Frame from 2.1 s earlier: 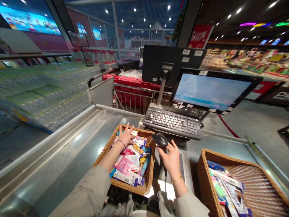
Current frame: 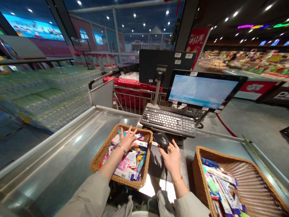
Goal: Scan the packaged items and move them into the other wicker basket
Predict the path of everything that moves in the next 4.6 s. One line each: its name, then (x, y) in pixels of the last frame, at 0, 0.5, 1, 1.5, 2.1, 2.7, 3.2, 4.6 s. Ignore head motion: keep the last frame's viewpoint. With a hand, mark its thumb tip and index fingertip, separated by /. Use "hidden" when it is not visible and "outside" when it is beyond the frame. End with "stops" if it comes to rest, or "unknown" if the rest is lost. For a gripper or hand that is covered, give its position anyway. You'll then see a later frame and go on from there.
black handheld barcode scanner: (161, 140) (161, 140) (163, 142) (165, 143) (165, 142) (165, 143) (176, 141) (236, 161)
slim white packet with purple end: (141, 144) (143, 133) (151, 133) (154, 133) (155, 132) (156, 132) (162, 132) (207, 144)
left hand: (138, 144)/(137, 141) (139, 134)/(138, 132) (146, 133)/(145, 131) (149, 134)/(148, 130) (149, 134)/(149, 131) (150, 133)/(150, 131) (156, 133)/(156, 130) (196, 143)/(196, 139)
right hand: (160, 147)/(161, 144) (161, 147)/(160, 143) (165, 150)/(164, 147) (166, 151)/(165, 147) (166, 151)/(165, 146) (165, 151)/(165, 146) (175, 149)/(175, 146) (231, 168)/(231, 169)

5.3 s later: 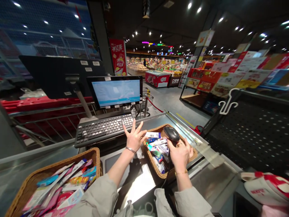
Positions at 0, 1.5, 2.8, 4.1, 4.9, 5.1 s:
black handheld barcode scanner: (171, 133) (128, 142) (95, 161) (97, 160) (101, 157) (100, 157)
slim white packet with purple end: (153, 135) (158, 146) stops
left hand: (147, 136)/(146, 133) (112, 154)/(112, 146) (49, 195)/(46, 188) (81, 191)/(80, 186) (71, 187)/(76, 177) (73, 184)/(76, 177)
right hand: (168, 140)/(171, 143) (128, 149)/(130, 148) (96, 169)/(98, 164) (98, 169)/(100, 163) (102, 165)/(104, 161) (101, 165)/(103, 161)

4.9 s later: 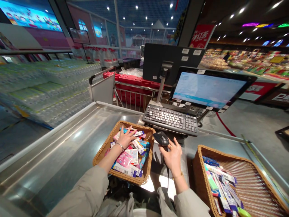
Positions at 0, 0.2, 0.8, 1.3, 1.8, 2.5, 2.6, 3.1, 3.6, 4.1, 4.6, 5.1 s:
black handheld barcode scanner: (161, 139) (161, 138) (162, 139) (164, 140) (162, 139) (161, 139) (161, 139) (162, 140) (160, 139) (162, 140) (165, 141) (172, 144)
bright blue packet: (124, 130) (124, 130) (124, 130) (126, 131) (128, 132) (132, 134) (138, 141) (138, 144) (138, 143) (136, 140) (147, 132) (159, 132)
left hand: (133, 142)/(137, 139) (136, 142)/(138, 139) (138, 138)/(139, 135) (129, 135)/(128, 129) (128, 133)/(127, 129) (131, 132)/(131, 132) (134, 135)/(133, 137) (133, 140)/(131, 141) (135, 151)/(136, 142) (134, 143)/(134, 143) (143, 136)/(144, 134) (155, 135)/(157, 133)
right hand: (161, 146)/(162, 143) (161, 146)/(161, 143) (162, 147)/(163, 144) (165, 148)/(165, 146) (162, 147)/(162, 144) (161, 146)/(162, 143) (160, 146)/(161, 143) (162, 147)/(162, 144) (160, 147)/(161, 143) (161, 147)/(162, 144) (165, 149)/(165, 145) (173, 153)/(173, 148)

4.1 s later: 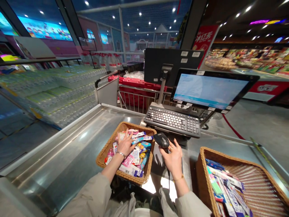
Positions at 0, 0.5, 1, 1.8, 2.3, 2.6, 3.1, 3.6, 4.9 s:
black handheld barcode scanner: (162, 140) (165, 141) (172, 144) (180, 146) (183, 147) (183, 147) (183, 148) (182, 148) (214, 155)
bright blue packet: (138, 140) (148, 133) (160, 133) (168, 133) (171, 134) (171, 134) (171, 133) (171, 133) (185, 137)
left hand: (135, 143)/(135, 143) (144, 136)/(145, 134) (155, 135)/(157, 133) (164, 135)/(166, 133) (167, 135)/(168, 134) (168, 135)/(168, 134) (167, 135)/(169, 133) (167, 135)/(168, 133) (181, 139)/(183, 136)
right hand: (161, 147)/(162, 144) (165, 149)/(165, 145) (172, 153)/(172, 149) (180, 156)/(180, 151) (184, 157)/(183, 152) (184, 158)/(183, 152) (185, 158)/(183, 153) (183, 159)/(183, 154) (210, 164)/(211, 160)

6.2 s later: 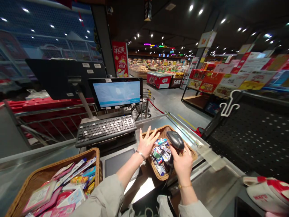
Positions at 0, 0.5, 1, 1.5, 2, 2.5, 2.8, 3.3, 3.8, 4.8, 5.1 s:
black handheld barcode scanner: (175, 140) (154, 138) (124, 147) (107, 156) (91, 168) (80, 174) (77, 175) (75, 176) (84, 169) (104, 160) (105, 160)
bright blue packet: (153, 144) (163, 149) (174, 156) stops
pink and white rectangular pack: (41, 196) (41, 196) (41, 196) (41, 196) (41, 199) (41, 201) (43, 200) (43, 199) (57, 180) (87, 157) (89, 155)
left hand: (157, 143)/(160, 134) (138, 146)/(139, 137) (106, 160)/(106, 152) (76, 181)/(76, 170) (51, 202)/(51, 186) outside/(33, 194) outside/(37, 192) (37, 216)/(38, 192) (56, 189)/(50, 173) (88, 164)/(81, 152) (89, 164)/(81, 151)
right hand: (171, 146)/(175, 144) (151, 145)/(154, 141) (123, 155)/(125, 151) (108, 165)/(110, 162) (92, 177)/(93, 172) (81, 183)/(82, 178) (78, 184)/(79, 179) (76, 184)/(78, 180) (84, 179)/(86, 173) (107, 169)/(106, 165) (108, 169)/(107, 165)

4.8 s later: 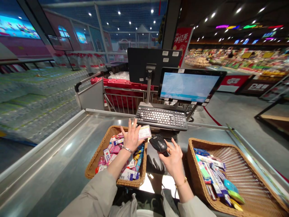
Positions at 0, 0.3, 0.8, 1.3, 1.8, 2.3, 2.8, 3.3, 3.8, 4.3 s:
black handheld barcode scanner: (158, 143) (159, 143) (160, 143) (165, 144) (166, 145) (169, 144) (187, 147) (209, 152) (243, 166) (280, 186)
pink and white rectangular pack: (144, 133) (145, 132) (146, 132) (151, 132) (153, 132) (155, 132) (169, 134) (184, 137) (203, 145) (237, 164)
left hand: (144, 138)/(141, 126) (144, 139)/(142, 126) (146, 138)/(143, 125) (150, 138)/(148, 125) (152, 138)/(150, 125) (155, 137)/(152, 125) (168, 140)/(165, 126) (181, 143)/(180, 129) (198, 151)/(199, 137) (226, 164)/(232, 147)
right hand: (160, 152)/(159, 148) (161, 153)/(160, 149) (162, 153)/(161, 148) (166, 153)/(165, 149) (169, 154)/(167, 149) (170, 153)/(169, 148) (186, 155)/(186, 153) (207, 159)/(208, 158) (237, 170)/(238, 173) (270, 188)/(269, 190)

